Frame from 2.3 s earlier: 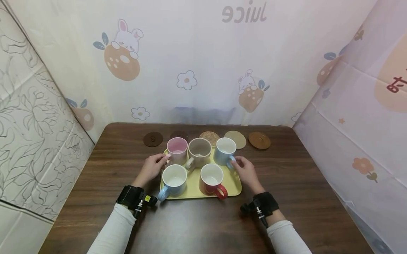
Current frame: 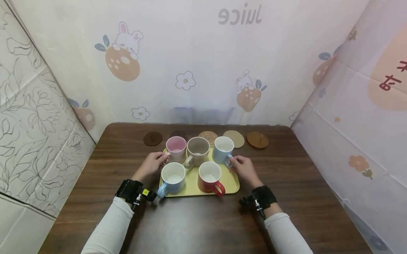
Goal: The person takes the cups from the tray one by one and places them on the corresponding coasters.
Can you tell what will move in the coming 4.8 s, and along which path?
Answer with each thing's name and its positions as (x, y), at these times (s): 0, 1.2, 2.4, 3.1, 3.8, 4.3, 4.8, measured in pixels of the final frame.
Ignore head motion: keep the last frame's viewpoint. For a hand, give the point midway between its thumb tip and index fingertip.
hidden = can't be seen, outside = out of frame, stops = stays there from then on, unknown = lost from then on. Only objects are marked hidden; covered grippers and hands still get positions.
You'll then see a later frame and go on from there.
pink mug: (176, 149) (167, 136) (150, 127) stops
left hand: (173, 158) (163, 144) (147, 134) (147, 135) (140, 138) (150, 150) (160, 172)

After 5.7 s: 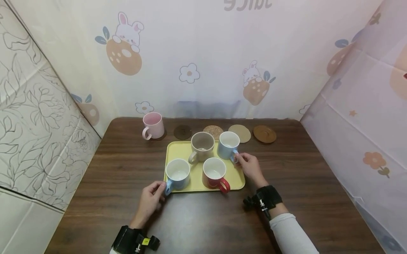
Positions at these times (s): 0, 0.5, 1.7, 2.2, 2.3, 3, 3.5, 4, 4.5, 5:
light blue mug: (177, 174) (178, 174) (174, 168) (175, 147) (175, 141) (182, 121) (183, 121) (183, 124) stops
left hand: (172, 185) (176, 188) (169, 179) (168, 158) (168, 152) (179, 128) (181, 128) stops

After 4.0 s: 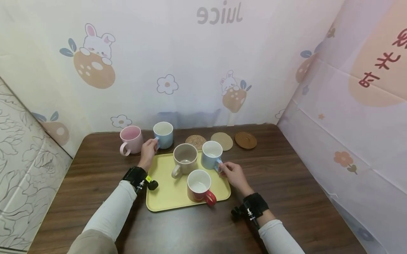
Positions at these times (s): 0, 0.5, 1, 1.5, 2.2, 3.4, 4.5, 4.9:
left hand: (162, 142) (161, 144) (163, 142) (158, 141) (156, 148) (177, 167) (183, 171) (184, 170)

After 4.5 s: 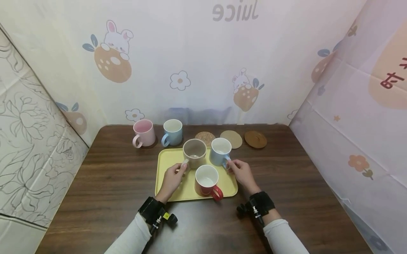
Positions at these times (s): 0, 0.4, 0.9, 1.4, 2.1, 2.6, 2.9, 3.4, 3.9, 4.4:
beige mug: (195, 152) (195, 153) (194, 153) (194, 152) (191, 146) (195, 132) (198, 128) (204, 128) stops
left hand: (192, 166) (193, 165) (193, 166) (191, 165) (185, 157) (189, 141) (193, 136) (199, 135) (201, 136) (203, 135)

